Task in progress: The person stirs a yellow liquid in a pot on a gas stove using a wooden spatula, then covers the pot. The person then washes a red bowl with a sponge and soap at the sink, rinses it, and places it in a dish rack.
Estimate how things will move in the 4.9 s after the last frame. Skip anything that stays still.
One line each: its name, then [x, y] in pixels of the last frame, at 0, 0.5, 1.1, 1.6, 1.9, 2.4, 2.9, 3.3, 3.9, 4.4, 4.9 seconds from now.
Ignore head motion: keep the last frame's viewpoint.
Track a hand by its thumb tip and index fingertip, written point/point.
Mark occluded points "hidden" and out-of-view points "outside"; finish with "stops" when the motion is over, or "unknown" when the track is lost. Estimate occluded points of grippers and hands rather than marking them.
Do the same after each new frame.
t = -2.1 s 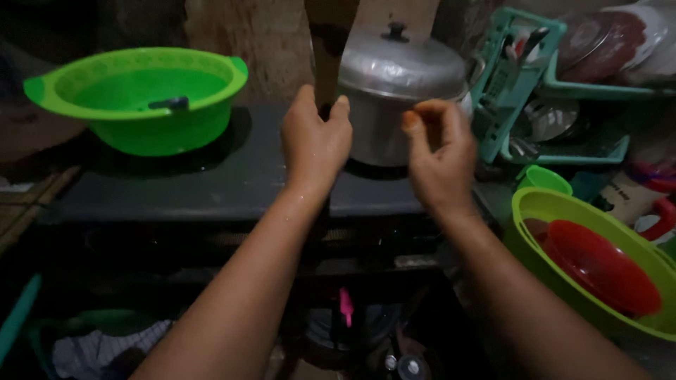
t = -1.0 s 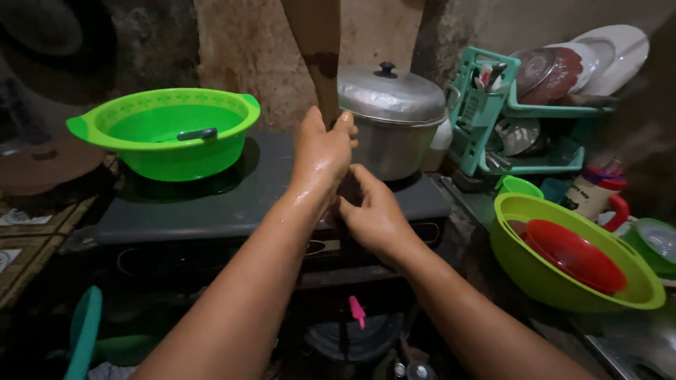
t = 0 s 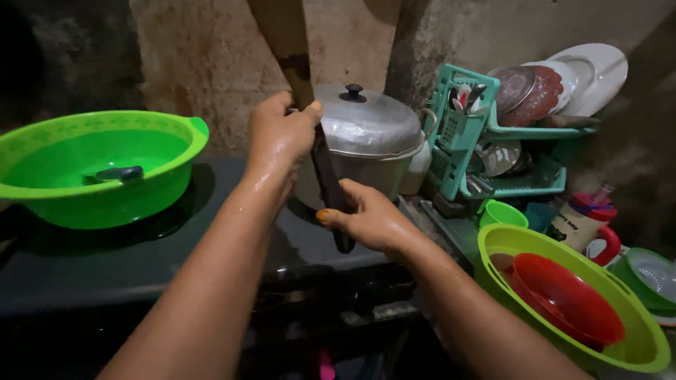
wooden spatula: [309, 114] [311, 113] [307, 112] [315, 74] [325, 58] [420, 60] [487, 53] [494, 55] [439, 59] [391, 88] [410, 106]
aluminum pot lid with black knob: [359, 119] [359, 119] [359, 119] [359, 119] [359, 119] [359, 119] [355, 121] [355, 101] [249, 48] [244, 73] [237, 89]
left hand: [319, 103]/[316, 106] [315, 91]/[305, 80] [307, 80]/[301, 73] [317, 47]/[312, 40] [315, 35]/[312, 43] [363, 73]/[356, 76] [359, 91]/[363, 88] [341, 66]/[346, 63] [220, 5]/[216, 3] [209, 63]/[211, 65] [211, 95]/[213, 95]
right hand: [319, 216]/[321, 203] [317, 199]/[325, 207] [309, 195]/[315, 201] [335, 162]/[336, 156] [395, 105]/[389, 108] [437, 56]/[439, 48] [500, 44]/[501, 38] [510, 46]/[512, 41] [447, 54]/[450, 47] [382, 88]/[384, 80] [397, 104]/[404, 107]

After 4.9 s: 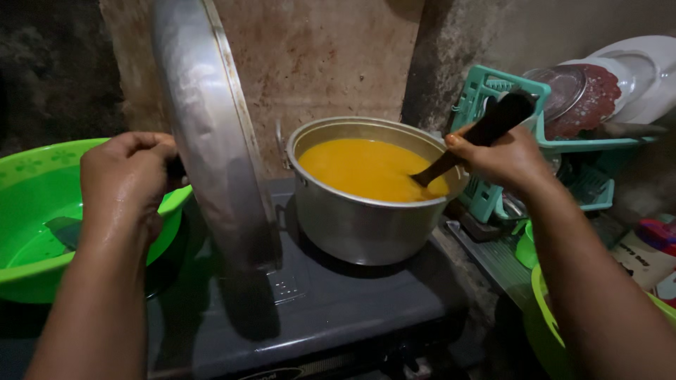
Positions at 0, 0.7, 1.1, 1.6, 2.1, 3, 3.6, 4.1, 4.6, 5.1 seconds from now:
wooden spatula: [465, 146] [433, 153] [405, 150] [431, 147] [442, 147] [397, 148] [456, 144] [413, 147] [400, 147] [452, 148]
aluminum pot lid with black knob: [217, 132] [217, 138] [217, 140] [212, 137] [214, 142] [222, 150] [247, 152] [243, 153] stops
left hand: [175, 147]/[179, 145] [175, 149]/[180, 150] [170, 149]/[175, 149] [174, 152]/[174, 149] [175, 158]/[176, 157] [174, 153]/[177, 157] [194, 154]/[197, 152] [191, 154]/[195, 155] [185, 157]/[189, 154] [195, 161]/[198, 160]
right hand: [447, 142]/[454, 145] [424, 147]/[424, 148] [393, 145]/[397, 143] [418, 148]/[420, 143] [421, 144]/[427, 144] [387, 146]/[390, 143] [438, 152]/[445, 148] [393, 152]/[396, 149] [387, 146]/[390, 142] [436, 152]/[439, 149]

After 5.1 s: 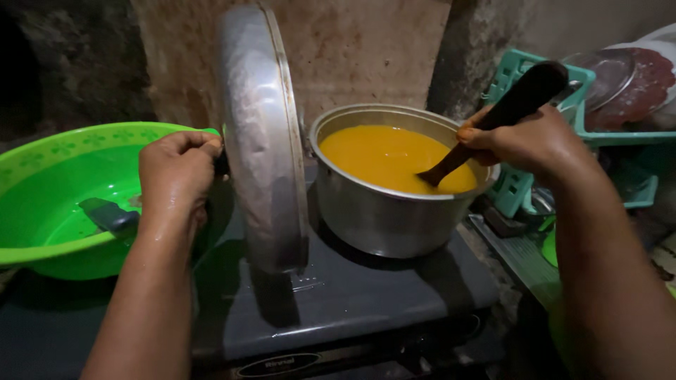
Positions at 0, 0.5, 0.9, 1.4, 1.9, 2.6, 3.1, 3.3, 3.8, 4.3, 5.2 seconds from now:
wooden spatula: [481, 132] [443, 136] [422, 137] [480, 136] [478, 132] [428, 132] [491, 130] [489, 126] [429, 136] [455, 134] [417, 134]
left hand: [219, 141]/[222, 141] [220, 143]/[225, 143] [215, 142]/[219, 144] [212, 142]/[217, 145] [214, 142]/[218, 144] [211, 148]/[215, 148] [217, 147]/[220, 149] [217, 146]/[220, 148] [213, 140]/[216, 141] [214, 133]/[217, 130] [215, 129]/[219, 126]
right hand: [463, 136]/[466, 133] [426, 138]/[425, 135] [410, 134]/[413, 131] [465, 142]/[467, 134] [462, 135]/[463, 133] [416, 133]/[418, 127] [469, 137]/[473, 126] [470, 135]/[471, 128] [417, 139]/[416, 131] [440, 143]/[442, 135] [402, 136]/[403, 129]

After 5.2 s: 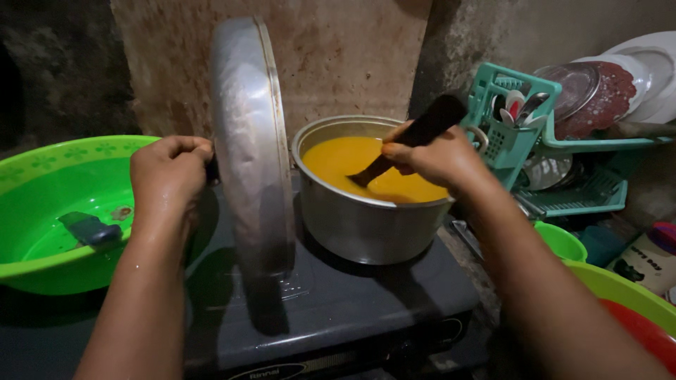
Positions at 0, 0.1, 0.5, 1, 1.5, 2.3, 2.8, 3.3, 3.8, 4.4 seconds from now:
wooden spatula: [399, 148] [391, 148] [433, 143] [521, 113] [538, 104] [540, 108] [529, 116] [390, 130] [267, 225] [285, 286]
aluminum pot lid with black knob: [251, 146] [250, 147] [246, 147] [251, 136] [253, 126] [256, 136] [253, 137] [181, 115] [135, 113] [227, 116]
left hand: [208, 148]/[211, 145] [204, 152]/[208, 148] [201, 146]/[203, 143] [207, 135]/[209, 133] [205, 121]/[207, 115] [216, 120]/[219, 119] [217, 120]/[217, 122] [138, 68]/[136, 78] [90, 54]/[91, 68] [162, 80]/[166, 79]
right hand: [385, 149]/[386, 143] [380, 151]/[380, 142] [421, 148]/[423, 140] [514, 110]/[516, 103] [526, 97]/[529, 90] [525, 99]/[526, 90] [518, 114]/[517, 101] [386, 157]/[376, 132] [291, 263]/[263, 248] [291, 290]/[272, 280]

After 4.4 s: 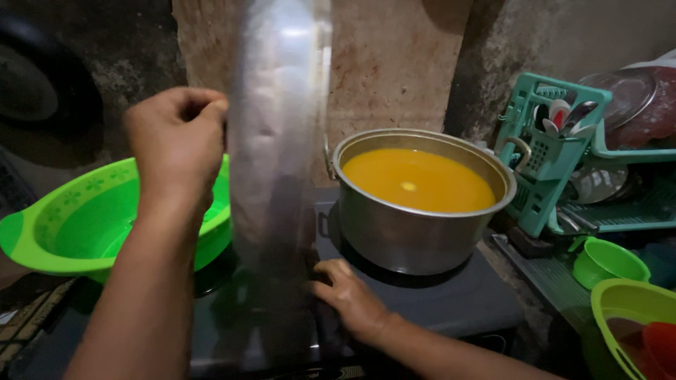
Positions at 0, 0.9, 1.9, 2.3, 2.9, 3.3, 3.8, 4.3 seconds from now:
aluminum pot lid with black knob: [278, 132] [415, 140] [423, 164] [425, 168] [433, 161] stops
left hand: [225, 101]/[227, 100] [409, 78]/[415, 75] [438, 125]/[443, 120] [443, 128]/[445, 122] [460, 122]/[448, 104] [461, 154]/[452, 139] [429, 191]/[422, 197] [391, 203]/[389, 180]
right hand: [328, 298]/[310, 287] [513, 174]/[549, 140] [492, 198]/[519, 168] [501, 193]/[538, 164] [517, 185]/[542, 162] [540, 185]/[562, 166] [541, 254]/[546, 251] [507, 249]/[513, 226]

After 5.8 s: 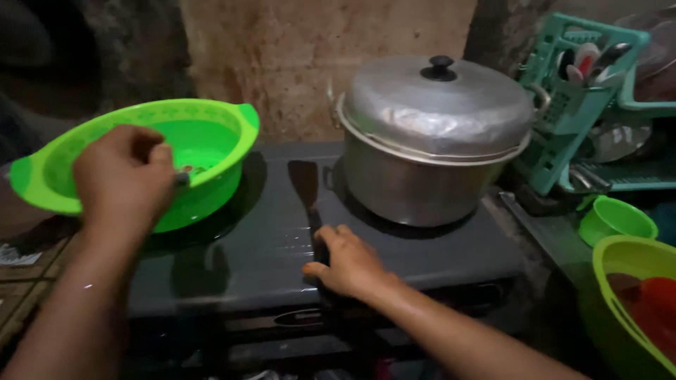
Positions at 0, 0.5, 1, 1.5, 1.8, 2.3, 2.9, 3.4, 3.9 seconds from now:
red plastic bowl: [659, 304] [659, 304] [659, 304] [659, 304] [659, 304] [659, 304] [659, 304] [659, 304] outside
left hand: [165, 151]/[155, 145] [175, 164]/[165, 158] [159, 189]/[149, 183] [213, 256]/[203, 210] [311, 303]/[302, 255] outside/[496, 347] [503, 369]/[495, 318] [598, 349]/[593, 305] outside
right hand: [309, 274]/[321, 243] [291, 272]/[302, 244] [233, 235]/[251, 205] [276, 285]/[280, 239] [378, 327]/[387, 278] outside outside/[591, 341] [655, 362]/[666, 329] outside

